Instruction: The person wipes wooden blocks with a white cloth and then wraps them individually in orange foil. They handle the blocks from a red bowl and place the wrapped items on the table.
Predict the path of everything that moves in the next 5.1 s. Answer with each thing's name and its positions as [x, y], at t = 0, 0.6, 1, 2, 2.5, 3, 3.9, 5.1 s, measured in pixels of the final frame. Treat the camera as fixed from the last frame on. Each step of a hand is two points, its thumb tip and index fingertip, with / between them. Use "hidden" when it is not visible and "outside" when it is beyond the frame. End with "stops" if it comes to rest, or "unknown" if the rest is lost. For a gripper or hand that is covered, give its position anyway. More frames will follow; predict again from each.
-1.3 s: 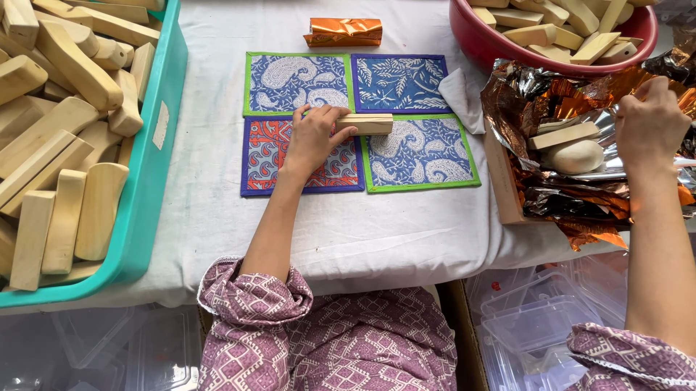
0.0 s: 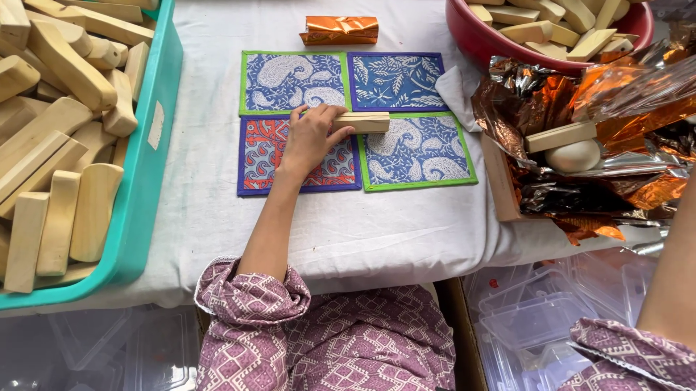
small stack of wooden blocks: [361, 123] [358, 122] [359, 122] [362, 122] [372, 110] [408, 75] [409, 75] [368, 125]
orange and silver foil sheet: hidden hidden [434, 147] [328, 78] [355, 76] [229, 64] [351, 106] [351, 96]
left hand: [353, 131]/[345, 113] [359, 123]/[345, 87] [322, 88]/[348, 83] [287, 102]/[276, 80] [317, 102]/[308, 103] [282, 85]/[278, 93] [356, 146]/[358, 130] [361, 138]/[358, 112]

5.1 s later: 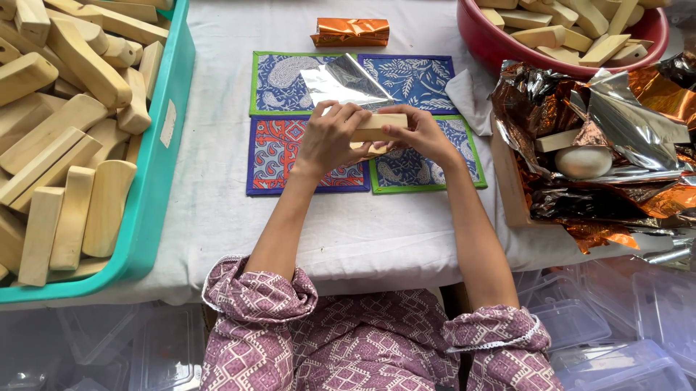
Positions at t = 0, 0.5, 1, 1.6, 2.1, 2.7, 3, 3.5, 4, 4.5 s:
orange and silver foil sheet: [348, 92] [348, 92] [348, 92] [348, 92] [348, 92] [348, 92] [365, 98] [368, 97] [373, 108] [371, 115]
left hand: [369, 140]/[367, 113] [364, 146]/[357, 118] [367, 150]/[364, 114] [368, 151]/[358, 120] [374, 163]/[368, 141] [372, 161]/[369, 152] [372, 151]/[364, 147] [374, 159]/[367, 128] [361, 141]/[360, 128] [361, 133]/[356, 122]
right hand: [383, 128]/[379, 114] [389, 124]/[391, 112] [385, 150]/[382, 115] [384, 149]/[382, 120] [385, 149]/[382, 120] [384, 149]/[383, 119] [381, 156]/[380, 119] [385, 151]/[378, 118] [382, 148]/[382, 126] [383, 132]/[390, 132]

